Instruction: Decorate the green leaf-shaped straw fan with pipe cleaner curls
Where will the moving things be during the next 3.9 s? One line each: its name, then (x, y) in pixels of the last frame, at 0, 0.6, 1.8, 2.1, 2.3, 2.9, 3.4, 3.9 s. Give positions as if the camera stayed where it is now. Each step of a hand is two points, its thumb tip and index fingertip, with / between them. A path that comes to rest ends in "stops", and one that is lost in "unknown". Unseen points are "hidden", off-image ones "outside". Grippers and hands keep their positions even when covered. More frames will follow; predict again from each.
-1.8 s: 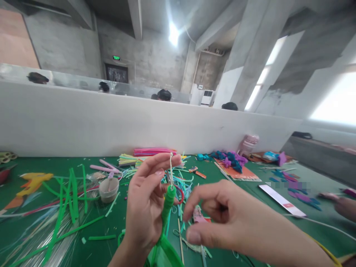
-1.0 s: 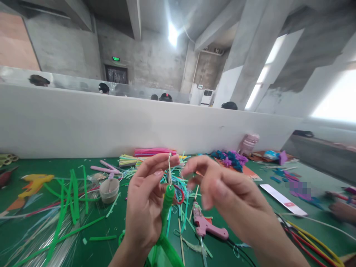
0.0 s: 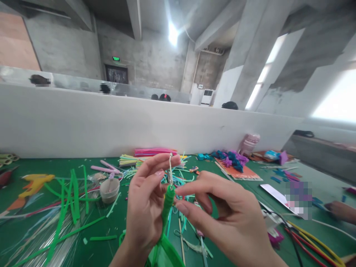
green leaf-shaped straw fan: (164, 254) (164, 254) (166, 255) (166, 255) (166, 254) (170, 255) (172, 255) (173, 253)
right hand: (179, 202)/(178, 196) (205, 173)/(217, 183) (193, 192)/(184, 147) (197, 201)/(186, 154) (222, 183)/(227, 214) (172, 220)/(192, 171) (197, 181)/(188, 184) (181, 195)/(205, 191)

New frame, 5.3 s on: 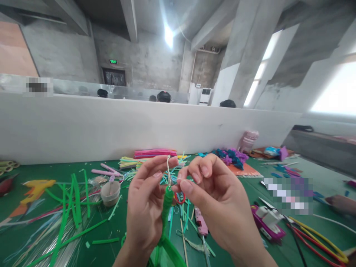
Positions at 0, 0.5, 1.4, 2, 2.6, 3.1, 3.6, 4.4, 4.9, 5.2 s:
green leaf-shaped straw fan: (166, 254) (166, 255) (164, 258) (171, 263) (164, 261) (191, 237) (177, 152) (183, 115) (174, 79) (114, 84)
left hand: (163, 170)/(165, 157) (163, 171)/(164, 158) (162, 170)/(164, 159) (161, 171)/(161, 158) (161, 167)/(165, 154) (35, 190)/(35, 150) unknown
right hand: (183, 179)/(206, 181) (183, 178)/(206, 178) (161, 177)/(181, 164) (186, 118)/(183, 108) (156, 224)/(157, 218) (156, 191)/(153, 201) (181, 175)/(158, 175) (172, 155)/(155, 157) (171, 163)/(146, 155) (190, 185)/(192, 168)

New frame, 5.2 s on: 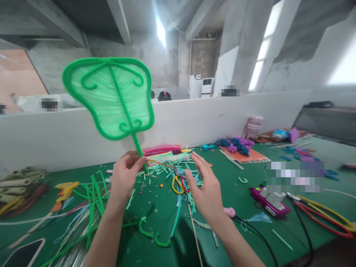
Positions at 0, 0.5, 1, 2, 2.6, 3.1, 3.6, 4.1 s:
green leaf-shaped straw fan: (114, 96) (135, 105) (136, 129) (119, 149) (148, 153) (143, 162) (141, 165) (138, 168)
left hand: (149, 157)/(145, 154) (156, 163)/(151, 160) (158, 182)/(156, 178) (141, 187)/(132, 193) (147, 202)/(144, 195) (132, 205)/(134, 213) (132, 207)/(134, 215) (126, 212)/(128, 218)
right hand: (187, 170)/(187, 156) (179, 184)/(175, 194) (185, 180)/(184, 199) (166, 183)/(166, 198) (133, 191)/(131, 191) (183, 154)/(178, 151) (188, 151)/(185, 160) (166, 167)/(170, 179)

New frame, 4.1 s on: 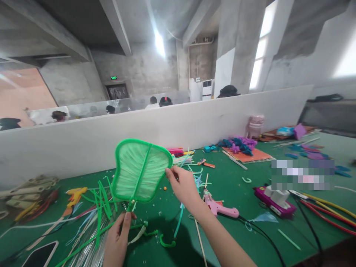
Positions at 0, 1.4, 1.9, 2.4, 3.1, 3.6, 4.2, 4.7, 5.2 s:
green leaf-shaped straw fan: (141, 171) hidden hidden (114, 187) (123, 190) (130, 193) (138, 194) (138, 194) (141, 195)
right hand: (167, 169)/(171, 181) (167, 195)/(166, 201) (147, 192)/(148, 187) (145, 194)/(145, 188) (152, 165)/(151, 165) (148, 171)/(148, 169) (153, 169)/(152, 167) (155, 169)/(153, 167) (158, 171)/(157, 169)

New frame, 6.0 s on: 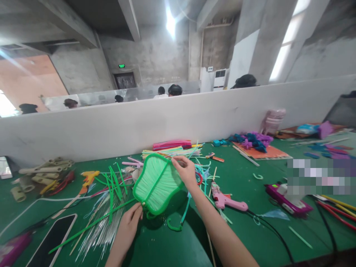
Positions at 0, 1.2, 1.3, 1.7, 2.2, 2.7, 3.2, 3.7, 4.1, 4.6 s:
green leaf-shaped straw fan: (156, 183) (155, 182) (153, 181) (111, 168) (121, 168) (127, 168) stops
smartphone in pink case: (53, 241) (53, 241) (53, 241) (53, 241) (53, 241) (53, 241) (60, 230) (58, 237) (55, 243) (55, 243)
left hand: (143, 205)/(142, 217) (143, 205)/(142, 213) (140, 205)/(139, 211) (105, 188)/(104, 194) unknown
right hand: (174, 159)/(172, 159) (166, 157)/(167, 167) (169, 155)/(168, 167) (180, 168)/(173, 175) (181, 180)/(177, 188) (180, 188)/(176, 195) (184, 206)/(180, 211) (200, 215)/(196, 214) (200, 214)/(196, 211) (222, 214)/(222, 208)

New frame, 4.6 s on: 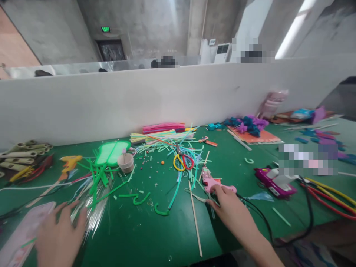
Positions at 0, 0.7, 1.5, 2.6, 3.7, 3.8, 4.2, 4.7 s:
pink hot glue gun: (215, 185) (216, 178) (211, 180) stops
thin dark green wire: hidden hidden hidden hidden (154, 221) (153, 221) (148, 206) (148, 208)
green pipe cleaner curl: (141, 200) (135, 219) (120, 213) stops
left hand: (85, 209)/(82, 201) (135, 220)/(136, 215) (117, 205)/(112, 210) unknown
right hand: (211, 199)/(211, 193) (216, 190)/(215, 187) (183, 211)/(182, 211) (155, 240)/(153, 241) (159, 181)/(160, 183) (159, 181)/(161, 187) (152, 194)/(148, 197) (150, 199)/(152, 203)

